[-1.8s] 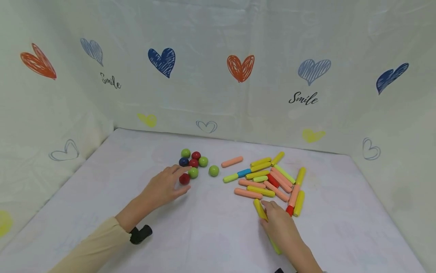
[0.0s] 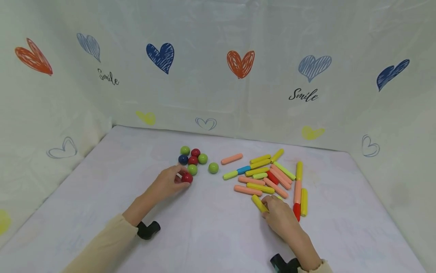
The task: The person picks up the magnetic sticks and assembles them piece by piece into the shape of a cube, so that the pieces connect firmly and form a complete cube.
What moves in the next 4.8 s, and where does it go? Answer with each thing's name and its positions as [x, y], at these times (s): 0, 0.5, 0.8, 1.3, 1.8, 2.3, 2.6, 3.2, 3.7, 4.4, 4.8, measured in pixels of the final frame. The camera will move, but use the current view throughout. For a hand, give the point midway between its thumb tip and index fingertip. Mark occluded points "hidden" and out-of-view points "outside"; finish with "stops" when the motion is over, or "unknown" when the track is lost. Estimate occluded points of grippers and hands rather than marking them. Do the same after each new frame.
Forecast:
red magnetic ball: [187, 178] [199, 190] [203, 200] [205, 201] [205, 200] [205, 200] [205, 200] [205, 201] [203, 204] stops
yellow magnetic stick: [261, 206] [260, 205] [260, 205] [259, 205] [259, 205] [261, 200] [252, 202] [230, 208] [221, 208] stops
left hand: [185, 181] [197, 192] [202, 201] [204, 203] [204, 203] [204, 203] [204, 203] [204, 203] [203, 207] stops
right hand: [261, 213] [260, 212] [259, 212] [258, 210] [258, 205] [260, 204] [251, 207] [230, 213] [220, 213] [224, 198] [218, 169]

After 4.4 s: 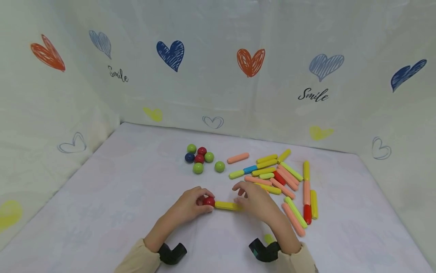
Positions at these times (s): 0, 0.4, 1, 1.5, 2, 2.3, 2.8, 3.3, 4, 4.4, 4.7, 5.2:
green magnetic ball: [219, 167] [219, 167] [219, 167] [220, 167] [220, 167] [226, 164] [236, 182] [248, 201] [255, 208] [253, 211] stops
right hand: [231, 197] [225, 168] [221, 164] [217, 167] [218, 167] [223, 166] [233, 184] [246, 201] [252, 209] [250, 214] [250, 214] [278, 208]

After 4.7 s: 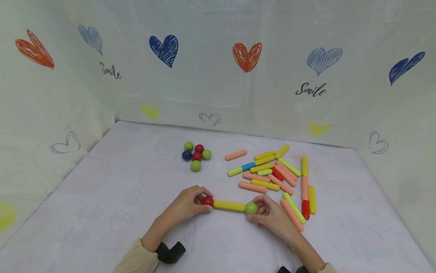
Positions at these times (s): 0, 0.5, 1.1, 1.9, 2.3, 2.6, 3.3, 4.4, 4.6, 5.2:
red magnetic ball: [207, 202] [207, 203] [207, 208] [206, 210] [207, 211] [207, 211] [204, 214] [197, 225] stops
yellow magnetic stick: [230, 206] [230, 206] [230, 214] [229, 216] [229, 216] [229, 216] [227, 219] [221, 224] stops
green magnetic ball: [251, 209] [251, 210] [252, 218] [252, 219] [252, 219] [252, 219] [250, 223] [244, 223] stops
salmon pink magnetic stick: [292, 215] [292, 215] [292, 215] [287, 212] [285, 201] [273, 195] [251, 198] [241, 199] stops
left hand: [210, 206] [210, 207] [210, 213] [209, 215] [209, 215] [209, 215] [206, 218] [190, 174] [187, 167] [192, 167]
right hand: [249, 211] [276, 205] [297, 219] [289, 220] [284, 206] [270, 197] [247, 200] [238, 203] stops

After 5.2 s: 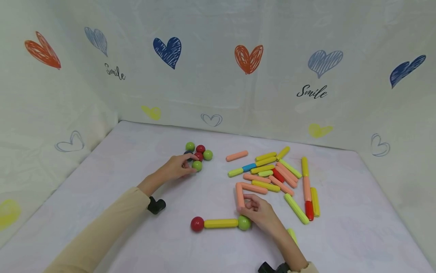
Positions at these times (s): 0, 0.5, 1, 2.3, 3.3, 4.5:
green magnetic ball: [197, 166] [197, 166] [204, 167] [234, 179] [233, 182] [237, 182]
left hand: [193, 167] [194, 168] [202, 168] [233, 181] [228, 182] [199, 232]
right hand: [237, 204] [237, 204] [237, 204] [236, 205] [236, 206] [252, 192]

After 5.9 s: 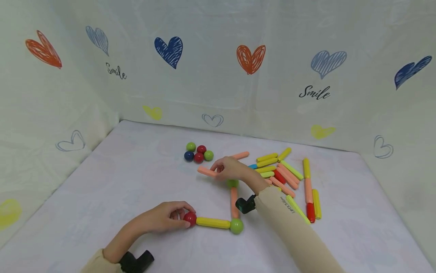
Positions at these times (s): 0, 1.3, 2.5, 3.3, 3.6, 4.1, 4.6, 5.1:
salmon pink magnetic stick: [211, 173] [223, 180] stops
red magnetic ball: [199, 158] [199, 158] [199, 158] [199, 157] [199, 158] [201, 171] [205, 177] [205, 177]
left hand: [190, 222] [196, 223] [191, 165] [195, 157] [196, 159] [197, 172] [201, 178] [201, 178]
right hand: [211, 177] [222, 184] [221, 184] [222, 184] [222, 184] [222, 184] [221, 183] [240, 169]

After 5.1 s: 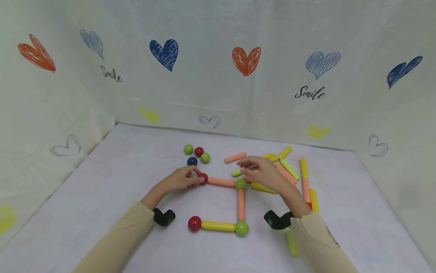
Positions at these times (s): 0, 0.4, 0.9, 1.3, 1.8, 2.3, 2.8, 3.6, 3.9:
lime green magnetic stick: [297, 212] [297, 212] [294, 209] [282, 199] [227, 195] [198, 199] stops
right hand: [238, 171] [282, 197] [295, 217] [281, 206] [223, 199] [194, 204] [194, 205] [196, 205] [199, 200]

